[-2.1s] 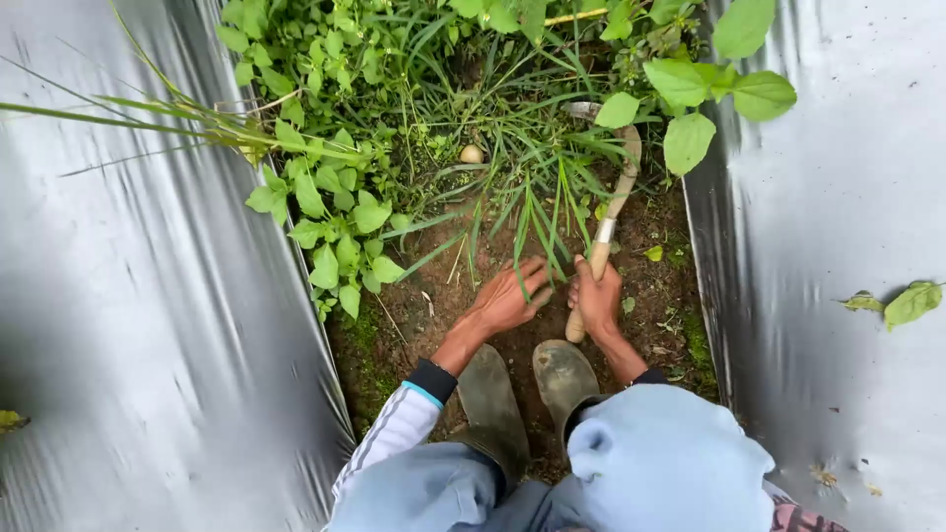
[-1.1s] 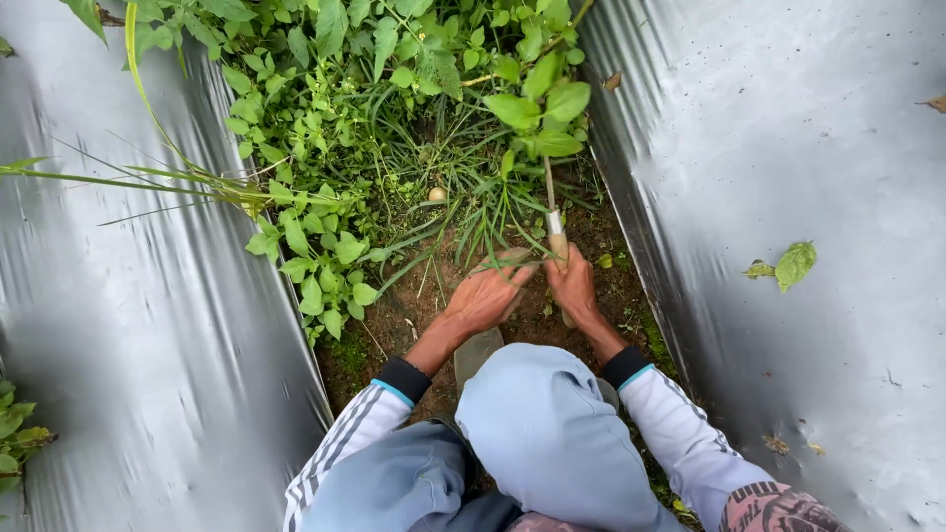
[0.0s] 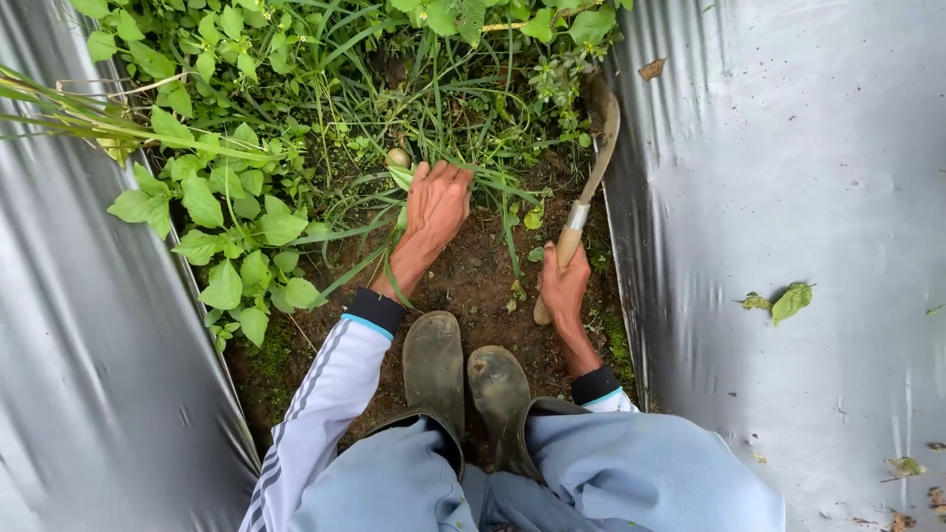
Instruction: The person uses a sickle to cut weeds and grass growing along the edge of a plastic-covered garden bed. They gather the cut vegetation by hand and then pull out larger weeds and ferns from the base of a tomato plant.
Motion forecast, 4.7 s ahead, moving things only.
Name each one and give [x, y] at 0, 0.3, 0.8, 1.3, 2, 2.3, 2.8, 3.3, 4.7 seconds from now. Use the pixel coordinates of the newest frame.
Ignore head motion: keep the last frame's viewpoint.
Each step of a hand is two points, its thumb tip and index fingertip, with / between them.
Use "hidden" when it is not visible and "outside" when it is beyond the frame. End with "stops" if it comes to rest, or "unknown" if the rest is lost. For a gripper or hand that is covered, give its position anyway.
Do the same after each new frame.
sickle with wooden handle: [582, 205] [596, 201] [533, 217] [595, 231] [577, 229] [559, 202] [552, 245] [574, 229] [586, 237]
bunch of grass and leafy weeds: [436, 185] [431, 189] [464, 178] [447, 167] [443, 175] [435, 176] [424, 184] [414, 180] [413, 196]
left hand: [466, 190]/[467, 185] [465, 192]/[468, 187] [507, 160]/[533, 111] [487, 146]/[488, 136] [482, 157]/[481, 153] [477, 158]/[476, 159] [472, 181]/[471, 172] [443, 203]/[454, 191] [477, 259]/[505, 220]
right hand: [550, 245]/[549, 251] [553, 239]/[550, 247] [517, 265]/[524, 267] [564, 278]/[567, 284] [551, 284]/[554, 289] [538, 255]/[540, 257] [529, 301]/[530, 308] [543, 283]/[544, 292] [562, 291]/[565, 293]

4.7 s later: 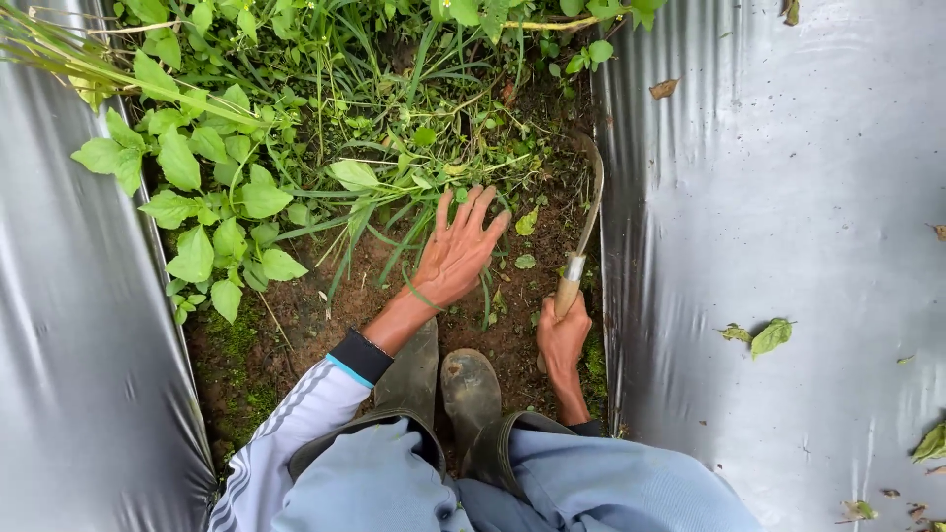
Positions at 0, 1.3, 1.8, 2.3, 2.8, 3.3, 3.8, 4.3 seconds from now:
sickle with wooden handle: [581, 248] [597, 246] [606, 225] [625, 278] [595, 292] [607, 281] [602, 261] [573, 268]
left hand: [469, 255]/[504, 219] [461, 268]/[488, 235] [505, 236]/[542, 210] [602, 188]/[593, 133] [518, 184]/[515, 197] [568, 222]/[559, 187] [554, 186]/[561, 184] [496, 206]/[497, 195]
right hand: [550, 299]/[554, 301] [560, 293]/[563, 297] [565, 273]/[566, 274] [582, 316]/[585, 322] [562, 339]/[566, 343] [571, 319]/[571, 326] [570, 304]/[574, 306] [541, 319]/[542, 325]

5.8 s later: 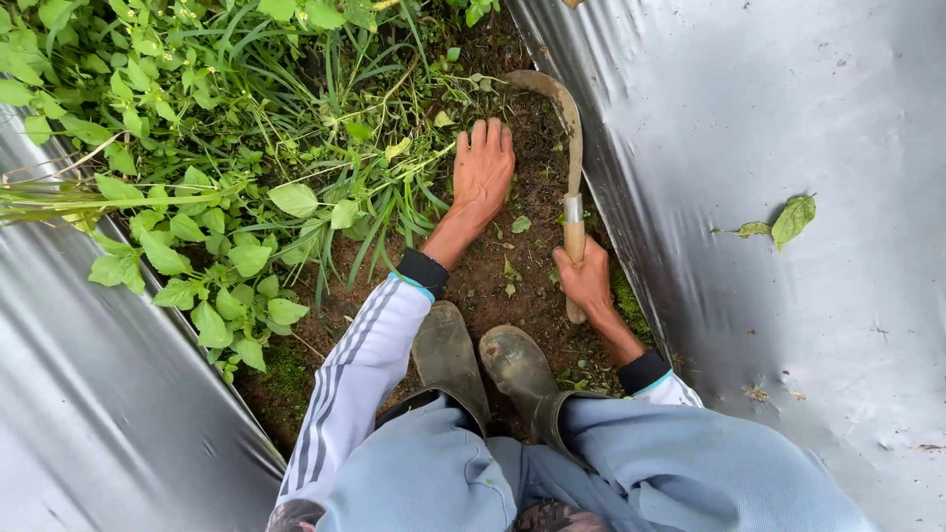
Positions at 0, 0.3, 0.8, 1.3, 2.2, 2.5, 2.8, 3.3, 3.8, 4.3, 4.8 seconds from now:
sickle with wooden handle: [573, 192] [575, 225] [554, 183] [518, 228] [516, 261] [581, 209] [578, 223] [534, 211] [518, 162] [495, 128] [498, 159]
bunch of grass and leafy weeds: [372, 177] [368, 172] [330, 168] [337, 175] [358, 184] [368, 193] [368, 193] [343, 173] [338, 170] [335, 176] [355, 238]
left hand: [502, 156]/[499, 128] [463, 170]/[468, 167] [387, 209]/[392, 205] [398, 249]/[408, 225] [457, 248]/[480, 224] [532, 219]/[535, 173] [532, 199]/[533, 188] [362, 173]/[397, 124] [374, 186]/[378, 179] [357, 198]/[364, 190] [365, 277]/[368, 270]
right hand: [557, 251]/[560, 253] [559, 280]/[561, 287] [535, 245]/[536, 248] [521, 285]/[525, 289] [530, 313]/[533, 317] [564, 267]/[567, 272] [562, 284]/[565, 288] [534, 270]/[529, 290] [513, 216]/[503, 244] [494, 194]/[492, 216] [496, 217]/[491, 243]

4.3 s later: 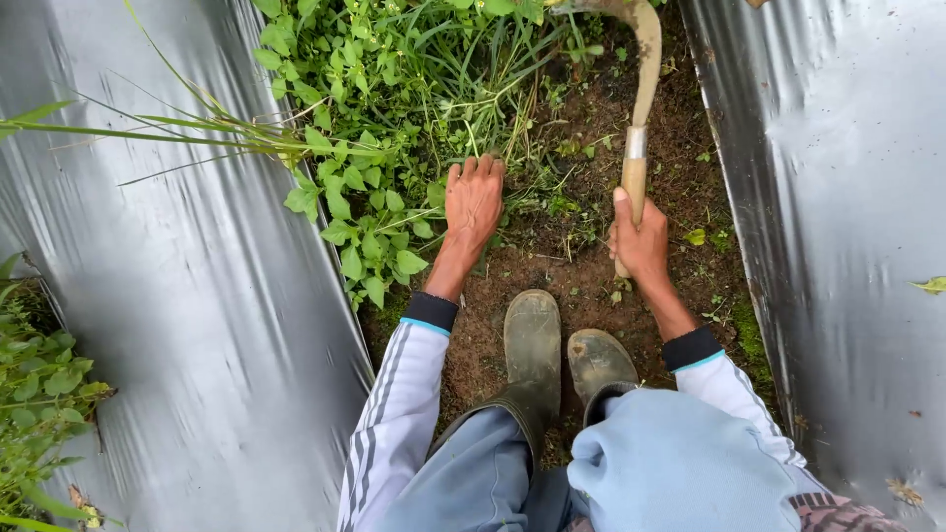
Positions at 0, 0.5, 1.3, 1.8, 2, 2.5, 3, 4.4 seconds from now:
sickle with wooden handle: [639, 129] [634, 161] [604, 234] [575, 269] [616, 222] [664, 211] [652, 248] [621, 205]
bunch of grass and leafy weeds: [476, 155] [479, 216] [489, 212] [483, 229] [475, 217] [509, 232] [553, 238] [472, 251]
left hand: [490, 178]/[498, 172] [480, 252]/[484, 247] [528, 280]/[507, 227] [532, 255]/[547, 210] [524, 254]/[528, 189] [514, 254]/[545, 244] [585, 271]/[620, 244] [482, 302]/[518, 265]
right hand: [621, 195]/[614, 217] [618, 219]/[607, 244] [608, 286]/[609, 315] [594, 315]/[604, 341] [620, 278]/[616, 304] [649, 265]/[637, 291] [650, 300]/[650, 330] [624, 247]/[618, 279]

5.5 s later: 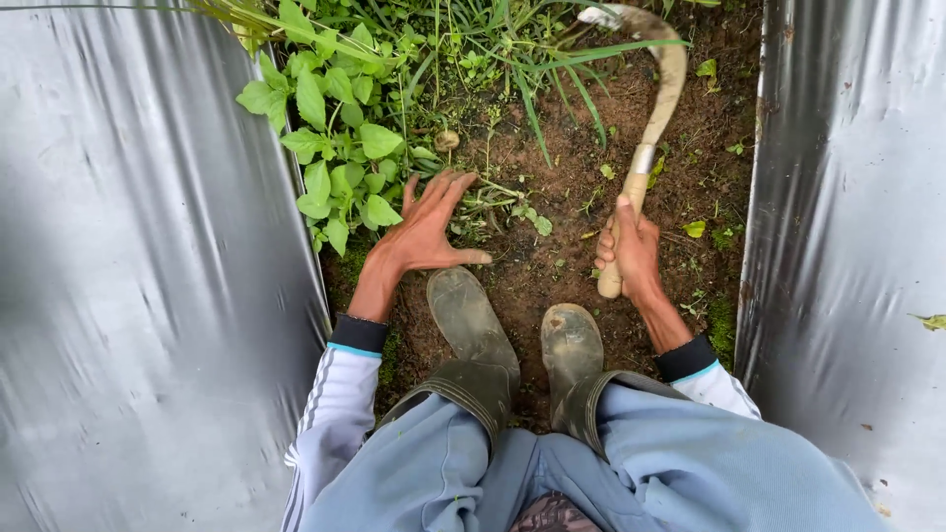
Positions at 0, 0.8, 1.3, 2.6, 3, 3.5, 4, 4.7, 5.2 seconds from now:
sickle with wooden handle: [647, 145] [593, 143] [661, 104] [636, 86] [606, 96] [555, 195] [587, 161] [613, 131] [597, 119]
bunch of grass and leafy weeds: [473, 204] [468, 193] [470, 179] [477, 162] [486, 156] stops
left hand: [498, 265]/[476, 179] [451, 245]/[474, 193] [456, 236]/[480, 197] [471, 220]/[483, 196] stops
right hand: [623, 200]/[607, 223] [587, 198]/[582, 226] [622, 161]/[604, 181] [604, 142]/[590, 168] [585, 151]/[575, 180] [563, 244]/[563, 268] [578, 219]/[575, 244] [596, 183]/[588, 214] [579, 175]/[572, 202]

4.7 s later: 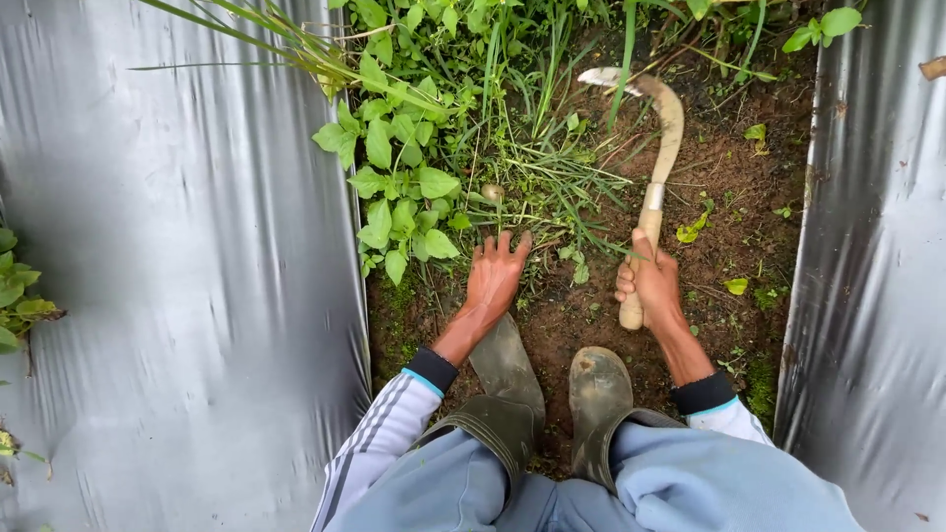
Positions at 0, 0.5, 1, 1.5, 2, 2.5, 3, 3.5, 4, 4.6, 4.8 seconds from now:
sickle with wooden handle: [658, 183] [642, 171] [573, 215] [614, 155] [573, 169] [606, 111] [573, 140] [596, 127] [546, 152] [589, 96] [581, 116]
bunch of grass and leafy weeds: [540, 199] [540, 199] [516, 198] [529, 195] [520, 192] stops
right hand: [637, 232]/[627, 260] [621, 222]/[611, 248] [587, 251]/[586, 279] [608, 204]/[592, 230] [578, 208]/[573, 240] [596, 157]/[583, 181] [576, 185]/[569, 216] [594, 176]/[587, 209] [560, 200]/[561, 233] [581, 145]/[569, 172] [581, 167]/[572, 196]

